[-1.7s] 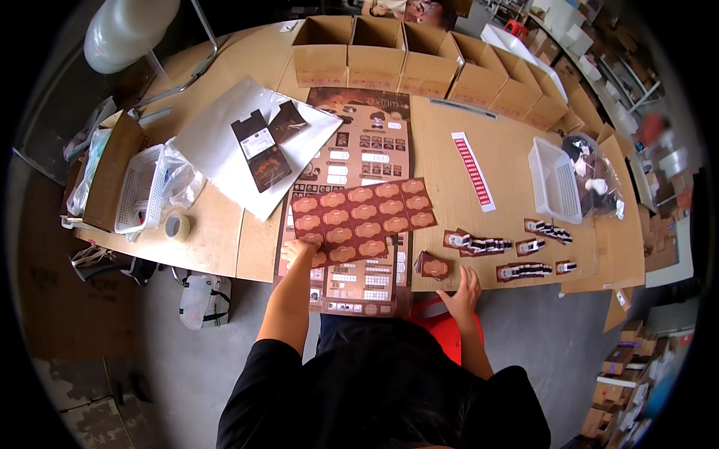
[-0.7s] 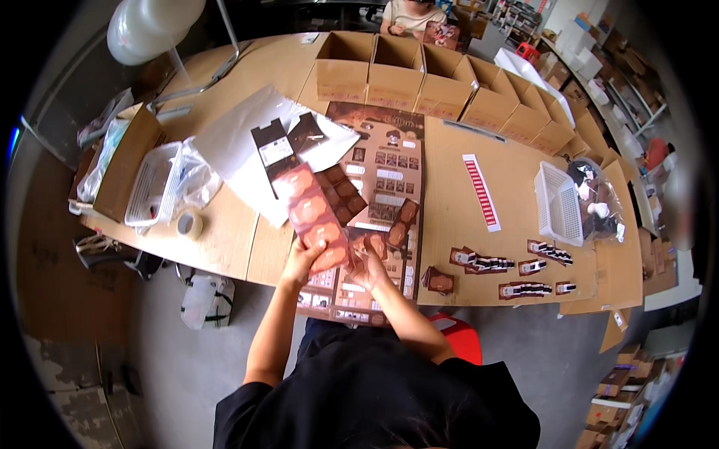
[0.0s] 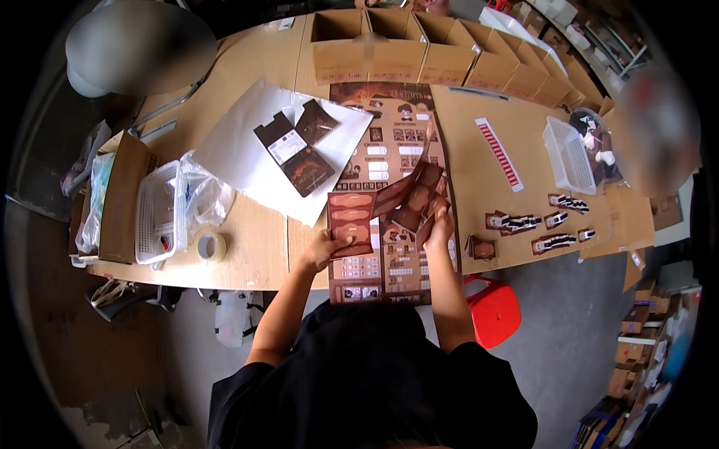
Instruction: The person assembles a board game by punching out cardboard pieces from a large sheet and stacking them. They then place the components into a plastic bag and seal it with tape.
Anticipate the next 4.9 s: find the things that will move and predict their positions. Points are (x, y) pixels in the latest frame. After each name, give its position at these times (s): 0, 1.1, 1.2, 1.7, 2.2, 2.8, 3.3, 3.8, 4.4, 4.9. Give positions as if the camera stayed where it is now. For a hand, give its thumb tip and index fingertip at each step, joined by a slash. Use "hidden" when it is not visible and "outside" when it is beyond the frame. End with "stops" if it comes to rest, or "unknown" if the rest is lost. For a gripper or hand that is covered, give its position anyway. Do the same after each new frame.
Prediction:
perforated sheet of red-brown cards: (365, 213) (364, 194) (365, 193) (370, 194) (371, 192) (362, 197) (358, 202) stops
red-brown card: hidden (410, 223) (411, 223) (413, 226) (416, 228) (413, 223) (439, 239) (446, 224) (441, 193) (439, 190)
left hand: (351, 238)/(354, 234) (371, 228)/(373, 206) (370, 228)/(373, 206) (370, 228)/(375, 207) (369, 228)/(375, 209) (386, 216)/(392, 200) stops
right hand: (443, 205)/(437, 203) (407, 238)/(415, 242) (409, 237)/(417, 241) (412, 240)/(417, 243) (417, 242)/(423, 245) (414, 227)/(422, 233) (435, 240)/(433, 242) (434, 233)/(434, 231) (424, 206)/(447, 205) (425, 201)/(443, 196)

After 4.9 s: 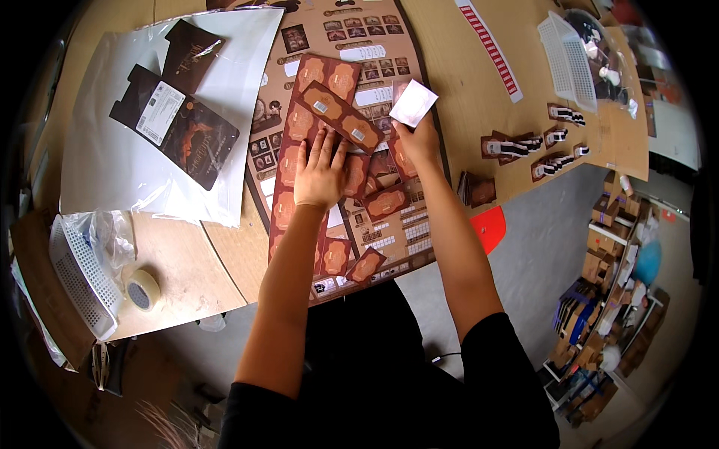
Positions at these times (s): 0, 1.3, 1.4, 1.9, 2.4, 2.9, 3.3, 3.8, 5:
red-brown card: (413, 103) (473, 109) (477, 111) (450, 118) (406, 132) (394, 119) (402, 114) hidden hidden
red-brown two-card strip: (412, 124) (412, 124) (412, 124) (412, 124) (412, 124) (393, 96) (401, 93) (356, 191) (328, 220)
right hand: (394, 123)/(420, 111) (454, 108)/(481, 99) (461, 117)/(487, 105) (440, 109)/(451, 99) (393, 144)/(423, 127) (378, 127)/(387, 121) (387, 123)/(405, 111) (340, 167)/(330, 137) (353, 211)/(350, 191)

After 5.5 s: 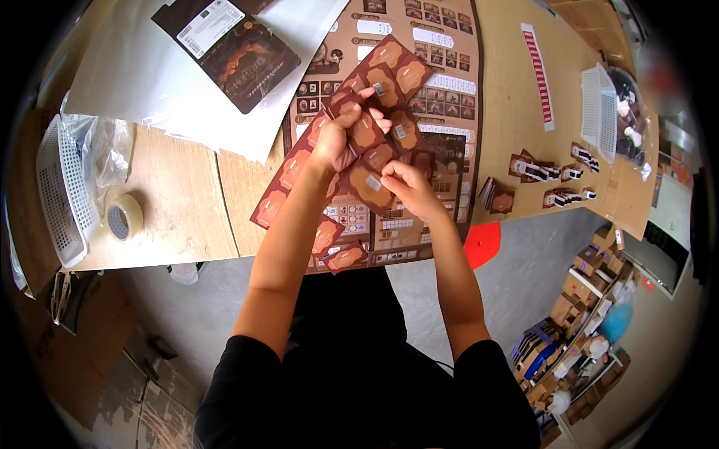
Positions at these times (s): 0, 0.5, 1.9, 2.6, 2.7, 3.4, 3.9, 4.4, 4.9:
stack of red-brown cards: (362, 128) (370, 159) (350, 152) (351, 148) (357, 146) (342, 169) (359, 170) (313, 184) (307, 221)
card strip with barcodes: (393, 109) (393, 109) (396, 96) (450, 129) (431, 139) (405, 224) (391, 192) (377, 225) hidden
red-brown two-card strip: (370, 184) (374, 168) hidden hidden hidden hidden hidden hidden hidden
left hand: (352, 101)/(371, 92) (342, 143)/(368, 127) (353, 141)/(361, 120) (350, 129)/(363, 116) (344, 121)/(365, 113) (329, 136)/(340, 128) (344, 144)/(359, 128) (284, 162)/(317, 145) (304, 206)/(310, 181)
right hand: (381, 180)/(383, 183) (388, 178)/(393, 176) (411, 92)/(413, 111) (450, 113)/(444, 122) (433, 117)/(423, 131) (403, 154)/(403, 176) (406, 168)/(395, 156) (374, 210)/(372, 207) (403, 171)/(446, 156)

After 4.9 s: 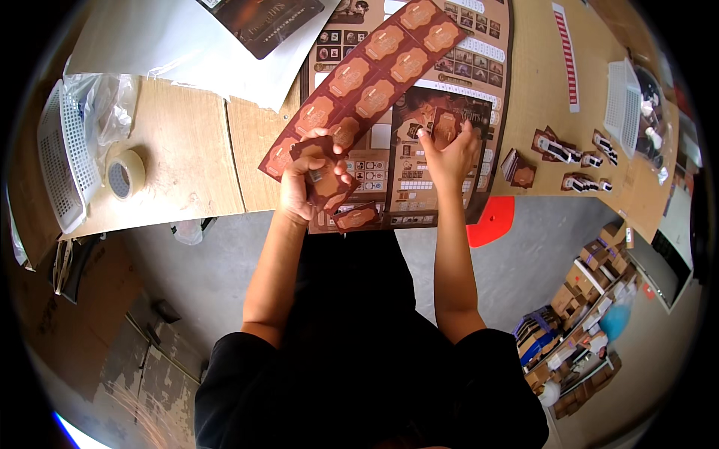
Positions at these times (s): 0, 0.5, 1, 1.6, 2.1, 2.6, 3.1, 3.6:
perforated sheet of red-brown cards: (359, 92) (359, 92) (359, 92) (359, 92) (345, 106) (367, 98) (373, 85) (376, 74)
stack of red-brown cards: (320, 174) (317, 179) (321, 232) (315, 263) (317, 247) (297, 242) (351, 172) (353, 169)
red-brown card: (445, 128) (446, 136) (320, 233) hidden hidden hidden hidden hidden
red-brown card: (355, 218) (355, 218) (362, 217) (358, 213) (363, 225) (405, 202) (401, 192) (401, 190)
left hand: (319, 158)/(325, 132) (312, 159)/(320, 143) (328, 222)/(335, 192) (327, 261)/(341, 228) (294, 222)/(342, 218) (306, 220)/(324, 219) (362, 150)/(377, 146) (359, 149)/(370, 147)
right hand: (424, 131)/(469, 119) (443, 131)/(468, 112) (350, 236)/(364, 193) (370, 218)/(370, 199) (369, 205)/(369, 200) (401, 193)/(405, 173) (407, 173)/(406, 174) (414, 174)/(432, 157)

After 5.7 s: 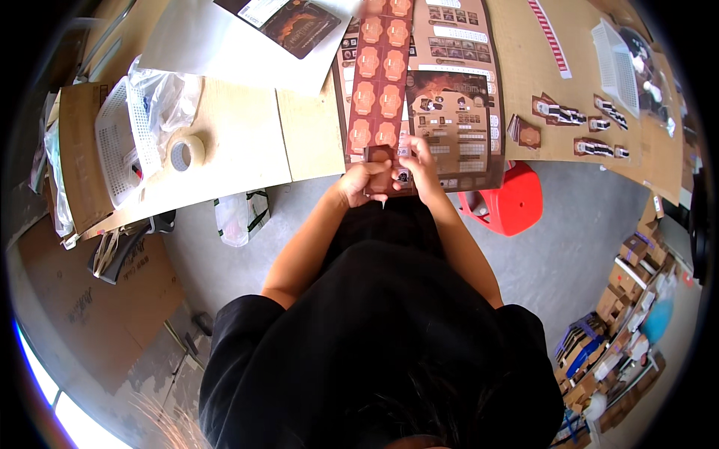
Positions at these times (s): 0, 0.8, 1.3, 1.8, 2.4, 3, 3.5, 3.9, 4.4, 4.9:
perforated sheet of red-brown cards: (380, 76) (391, 77) (396, 79) (384, 73) (388, 74) (388, 74) (388, 74) (390, 69) (391, 62) (388, 42)
stack of red-brown cards: (380, 171) (364, 126) (397, 107) (396, 108) (411, 162) (387, 139) (379, 165) (370, 79) (387, 73) (389, 74)
red-brown card pair: hidden hidden hidden (415, 187) (435, 159) (495, 164) hidden hidden hidden hidden
left hand: (389, 158)/(398, 165) (374, 115)/(391, 114) (403, 102)/(413, 102) (402, 101)/(410, 100) (402, 131)/(423, 149) (402, 155)/(411, 136) (388, 157)/(395, 159) (377, 69)/(392, 73) (393, 65)/(405, 69) (394, 65)/(404, 68)
right hand: (403, 155)/(409, 143) (410, 129)/(407, 123) (410, 161)/(410, 162) (424, 182)/(421, 183) (444, 156)/(446, 146) (492, 161)/(487, 153) (395, 161)/(416, 132) (393, 134)/(429, 108) (406, 122)/(406, 126) (402, 149)/(402, 151)

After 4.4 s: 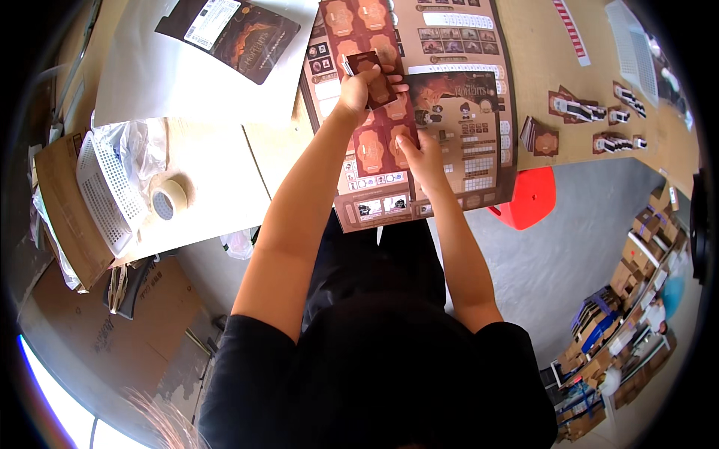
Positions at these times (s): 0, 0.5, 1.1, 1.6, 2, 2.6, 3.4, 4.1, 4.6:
perforated sheet of red-brown cards: (371, 70) (364, 43) (367, 59) (367, 59) (367, 59) (365, 56) (393, 87) (392, 64) (392, 65)
stack of red-brown cards: (370, 79) (372, 79) (393, 151) (389, 163) (375, 175) (333, 104) (365, 76) (365, 77) (386, 149)
red-brown card pair: hidden (378, 179) (424, 149) (438, 160) (451, 169) hidden hidden hidden hidden
red-brown card pair: hidden hidden hidden hidden hidden hidden hidden (417, 198) (411, 151)
left hand: (376, 68)/(392, 69) (377, 68)/(391, 68) (390, 141)/(412, 137) (404, 170)/(416, 155) (380, 182)/(400, 162) (340, 92)/(356, 88) (374, 68)/(382, 64) (374, 69)/(379, 66) (402, 138)/(410, 134)
right hand: (398, 137)/(400, 139) (397, 170)/(397, 170) (439, 146)/(443, 149) (437, 155)/(435, 151) (459, 158)/(450, 160) (386, 101)/(417, 84) (411, 115)/(416, 123) (442, 176)/(438, 180) (435, 120)/(441, 128)

